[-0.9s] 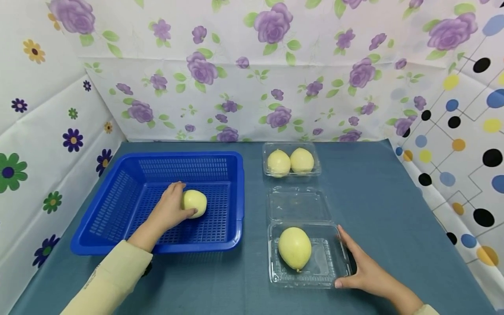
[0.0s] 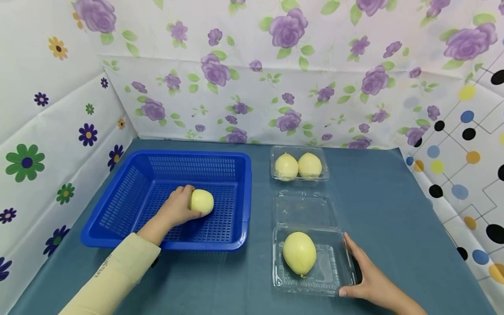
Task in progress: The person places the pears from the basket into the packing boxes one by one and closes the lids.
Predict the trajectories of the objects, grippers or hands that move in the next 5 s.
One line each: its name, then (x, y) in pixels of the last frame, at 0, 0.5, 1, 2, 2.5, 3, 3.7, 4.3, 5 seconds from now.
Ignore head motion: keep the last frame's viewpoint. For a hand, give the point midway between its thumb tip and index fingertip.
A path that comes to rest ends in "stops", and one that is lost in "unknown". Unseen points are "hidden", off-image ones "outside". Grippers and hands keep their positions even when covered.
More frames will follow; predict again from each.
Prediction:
pale yellow pear: (201, 203) (201, 203) (203, 203) (206, 209) (207, 209) (207, 211) (209, 206) (209, 203) (213, 200)
left hand: (198, 200) (199, 200) (201, 201) (206, 208) (206, 207) (207, 210) (208, 204) (209, 201) (214, 198)

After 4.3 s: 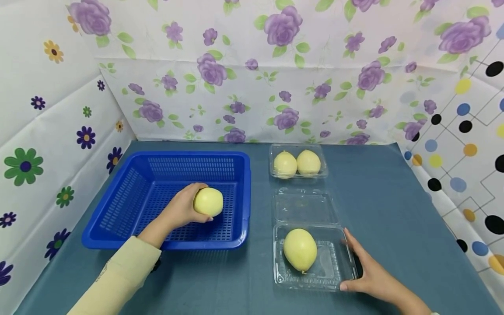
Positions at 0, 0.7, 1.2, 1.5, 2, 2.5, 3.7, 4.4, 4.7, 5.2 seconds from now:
pale yellow pear: (208, 202) (213, 199) (217, 199) (220, 200) (228, 202) (240, 209) (258, 219) (271, 224) (278, 225) (294, 226)
left hand: (208, 200) (213, 198) (218, 198) (222, 199) (229, 201) (241, 208) (259, 218) (271, 222) (277, 223) (292, 224)

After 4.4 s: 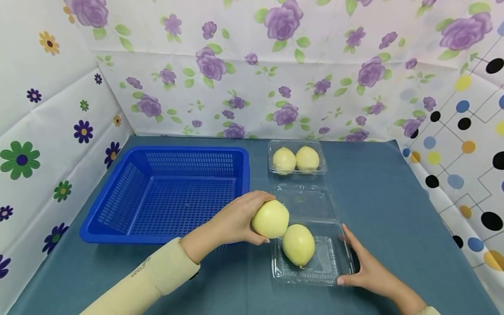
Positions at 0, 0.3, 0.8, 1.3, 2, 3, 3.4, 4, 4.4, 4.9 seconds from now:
pale yellow pear: (270, 220) (277, 221) (293, 222) (308, 231) (323, 244) (330, 256) stops
left hand: (270, 218) (276, 219) (291, 220) (306, 228) (321, 242) (327, 253) stops

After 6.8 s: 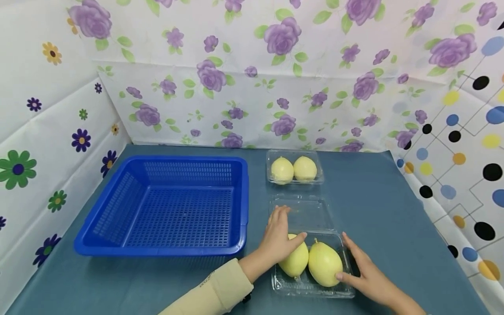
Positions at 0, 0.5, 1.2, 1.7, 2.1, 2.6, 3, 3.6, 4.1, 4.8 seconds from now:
pale yellow pear: (325, 264) (325, 264) (325, 264) (325, 264) (325, 264) (321, 251) (320, 244) (318, 240) stops
clear plastic clamshell box: (310, 252) (310, 252) (309, 250) (309, 246) (310, 242) (308, 230) (307, 223) (306, 221) (305, 223) (306, 230)
left hand: (293, 217) (275, 214) (270, 211) (274, 207) (271, 204) (270, 197) (268, 192) (267, 191) (266, 194) (269, 200)
right hand: (333, 247) (337, 231) (330, 223) (331, 221) (330, 220) (329, 211) (327, 202) (326, 200) (333, 200) (342, 203)

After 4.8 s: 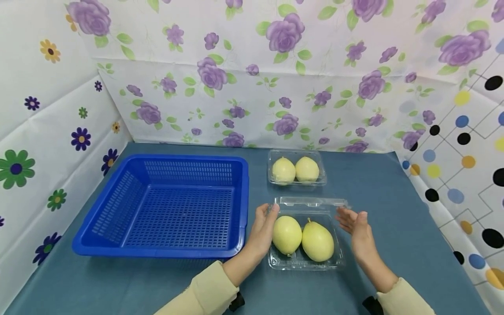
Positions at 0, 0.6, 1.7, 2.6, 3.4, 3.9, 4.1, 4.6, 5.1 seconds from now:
pale yellow pear: (317, 242) (317, 242) (317, 242) (316, 235) (315, 231) stops
left hand: (269, 202) (267, 206) (269, 246) (269, 243) (274, 248) (275, 245) (274, 244) stops
right hand: (344, 206) (344, 209) (339, 238) (334, 245) (330, 247) stops

